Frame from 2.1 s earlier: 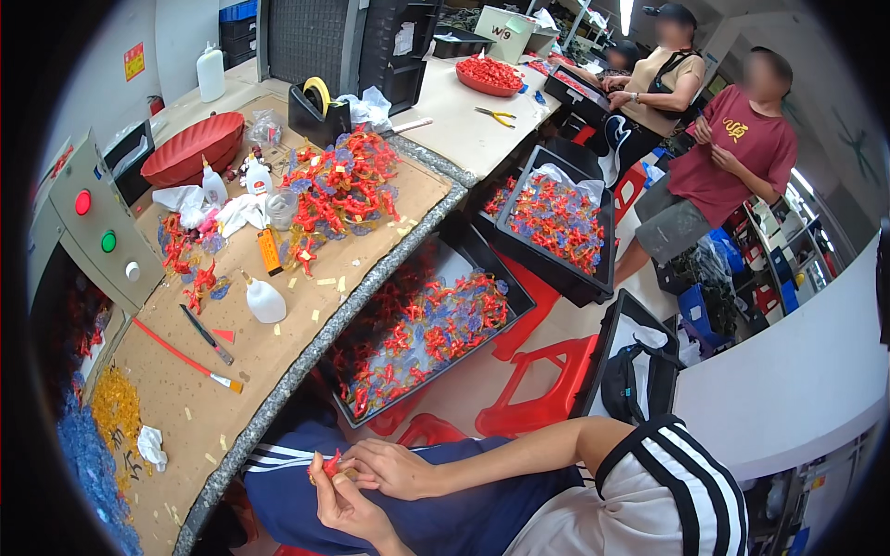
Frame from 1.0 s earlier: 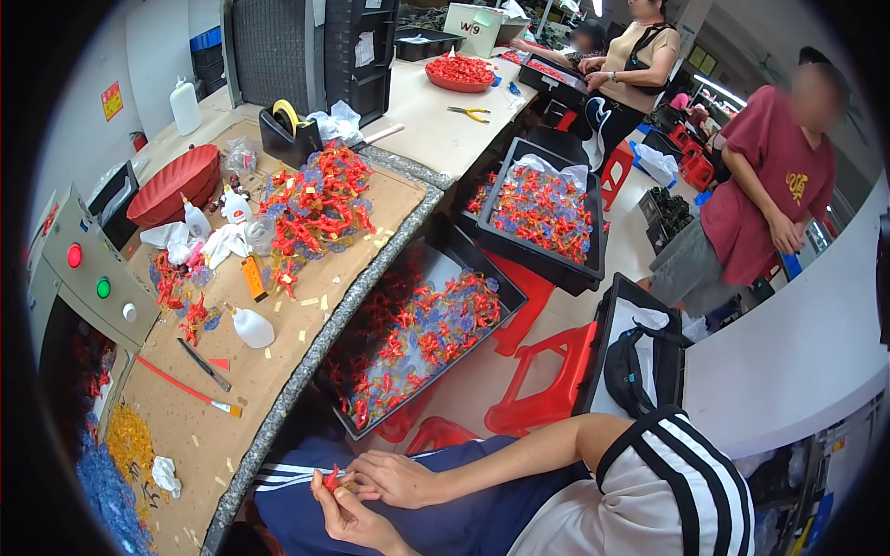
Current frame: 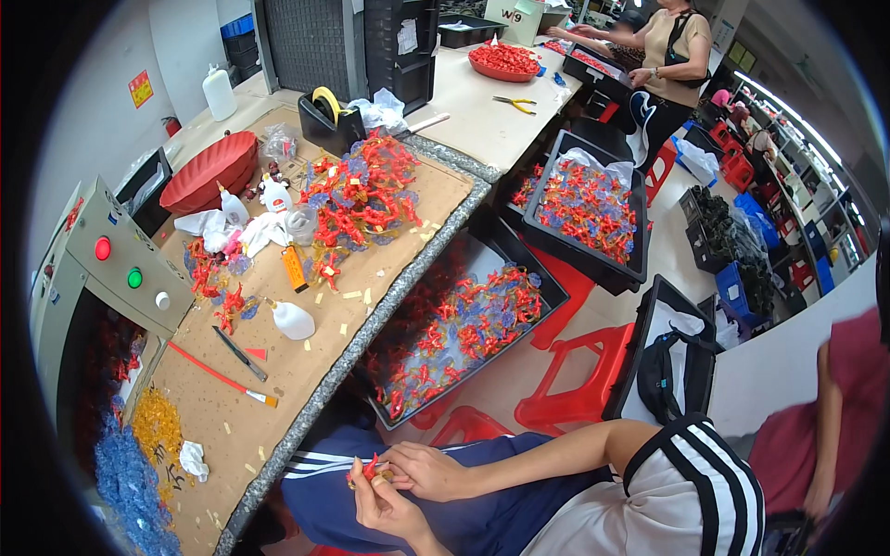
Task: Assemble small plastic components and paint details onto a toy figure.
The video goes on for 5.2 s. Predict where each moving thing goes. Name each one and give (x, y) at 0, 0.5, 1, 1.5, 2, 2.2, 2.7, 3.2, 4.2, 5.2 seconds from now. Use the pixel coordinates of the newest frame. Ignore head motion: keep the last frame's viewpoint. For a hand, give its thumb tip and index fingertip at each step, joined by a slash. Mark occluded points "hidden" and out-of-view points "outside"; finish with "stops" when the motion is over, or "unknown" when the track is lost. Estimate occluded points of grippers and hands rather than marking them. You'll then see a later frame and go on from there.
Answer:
red toy figure with yellow and blue parts: (371, 470) (375, 459) (370, 440) (337, 469) (312, 502) (302, 505) (306, 475) (286, 464) (300, 459) (312, 461)
left hand: (373, 479)/(352, 457) (379, 463)/(365, 445) (379, 439)/(365, 422) (343, 474)/(327, 449) (324, 503)/(304, 476) (320, 505)/(293, 481) (318, 480)/(293, 451) (298, 470)/(269, 440) (308, 466)/(276, 435) (308, 476)/(277, 447)
right hand: (400, 475)/(387, 463) (393, 478)/(387, 456) (386, 463)/(383, 449) (383, 443)/(375, 436) (317, 502)/(302, 481) (306, 499)/(299, 487) (307, 456)/(304, 451) (296, 443)/(290, 432) (312, 436)/(301, 428) (316, 434)/(317, 432)

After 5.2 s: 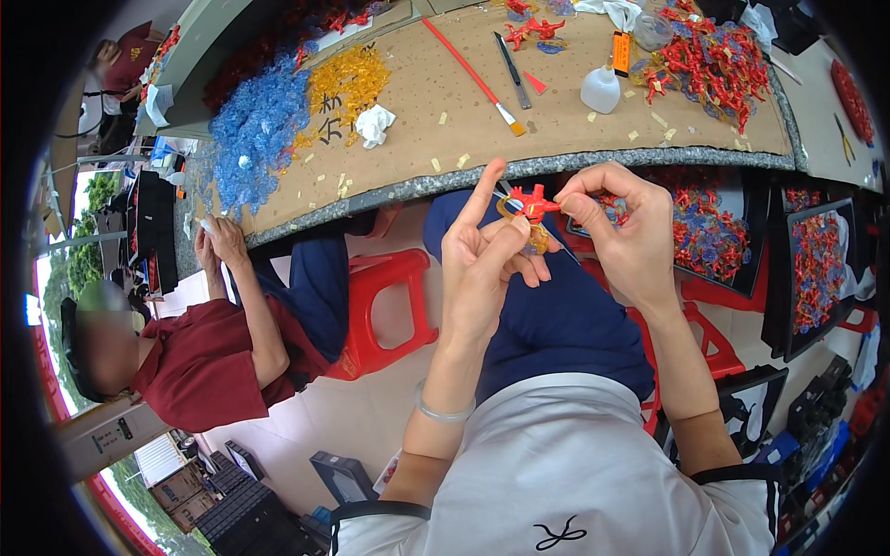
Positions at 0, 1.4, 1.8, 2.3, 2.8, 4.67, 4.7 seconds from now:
red toy figure with yellow and blue parts: (531, 210) (530, 209) (526, 207) (526, 202) (520, 206) (533, 187) (532, 187)
left hand: (521, 220)/(495, 170) (523, 220)/(493, 170) (519, 216)/(500, 173) (525, 215)/(496, 163) (515, 224)/(480, 173) (542, 204)/(505, 144) (540, 203)/(504, 145)
right hand: (567, 195)/(566, 194) (558, 184)/(554, 180) (556, 200)/(555, 202) (562, 199)/(558, 196) (543, 186)/(540, 181) (570, 185)/(573, 182) (570, 185)/(572, 182)

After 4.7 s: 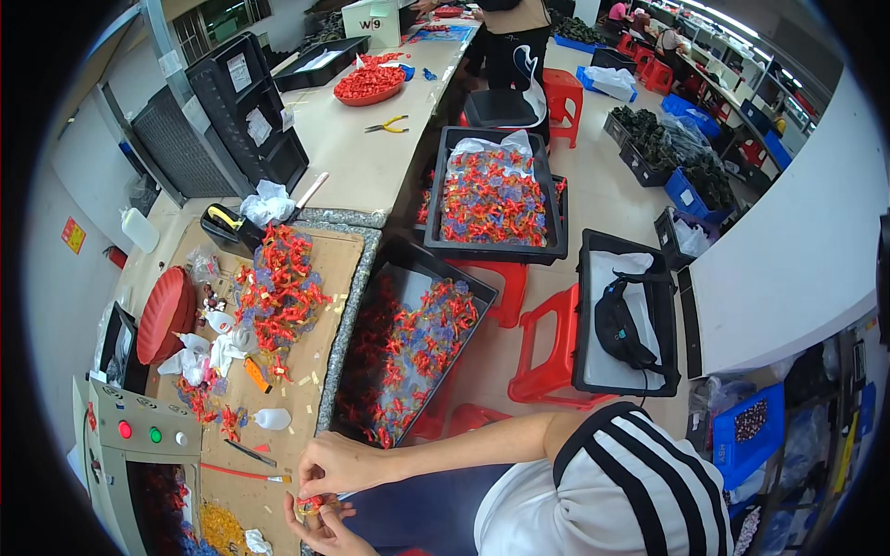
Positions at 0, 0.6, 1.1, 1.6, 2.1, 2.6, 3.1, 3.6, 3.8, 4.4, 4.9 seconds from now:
red toy figure with yellow and blue parts: (310, 506) (311, 503) (307, 505) (314, 515) (337, 508) (342, 467) (340, 496) (340, 503) (344, 488) (344, 494) (350, 496)
left hand: (325, 503)/(287, 501) (322, 501)/(284, 497) (316, 506)/(284, 495) (324, 510)/(292, 503) (335, 513)/(330, 492) (355, 473)/(336, 464) (351, 501)/(322, 498) (352, 505)/(319, 506) (356, 493)/(323, 494) (349, 502)/(333, 485) (348, 516)/(335, 485)
right hand: (308, 493)/(313, 485) (309, 489)/(312, 483) (305, 489)/(310, 483) (313, 500)/(314, 492) (326, 499)/(321, 496) (336, 463)/(325, 463) (328, 486)/(325, 484) (328, 496)/(329, 491) (336, 479)/(338, 480) stops

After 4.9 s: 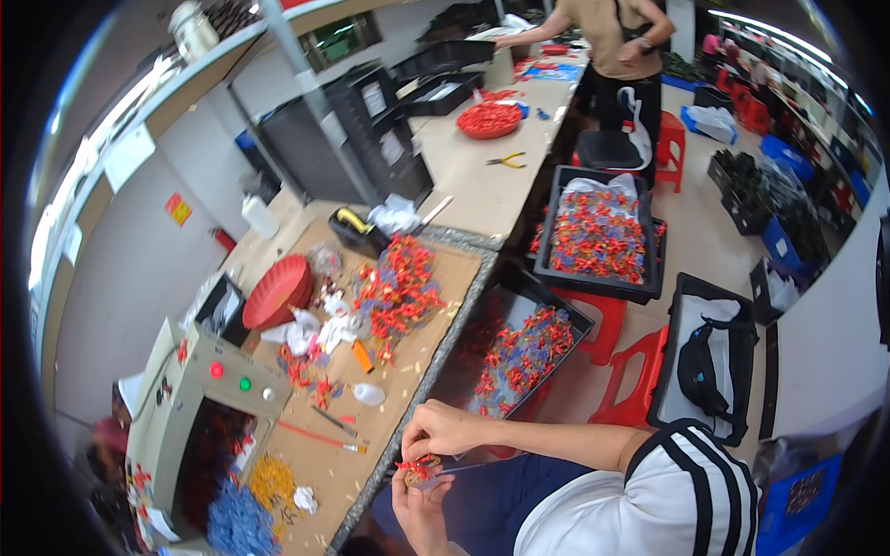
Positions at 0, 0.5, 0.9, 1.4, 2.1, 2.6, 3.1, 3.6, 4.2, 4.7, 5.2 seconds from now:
red toy figure with yellow and blue parts: (420, 470) (400, 480) (413, 453) (411, 459) (410, 470) (410, 470) (409, 469) (400, 475) (400, 476) (406, 473) (407, 472)
left hand: (412, 485)/(408, 460) (406, 480)/(388, 469) (417, 470)/(400, 457) (414, 469)/(398, 457) (415, 476)/(383, 469) (415, 477)/(389, 467) (415, 476)/(386, 469) (408, 480)/(377, 473) (408, 479)/(378, 473) (412, 478)/(387, 470) (413, 480)/(390, 469)
right hand: (412, 456)/(408, 454) (396, 461)/(396, 459) (407, 438)/(406, 442) (402, 445)/(403, 448) (405, 457)/(404, 460) (402, 458)/(405, 462) (400, 458)/(403, 462) (398, 472)/(393, 463) (394, 469)/(392, 463) (397, 461)/(397, 464) (397, 459)/(397, 464)

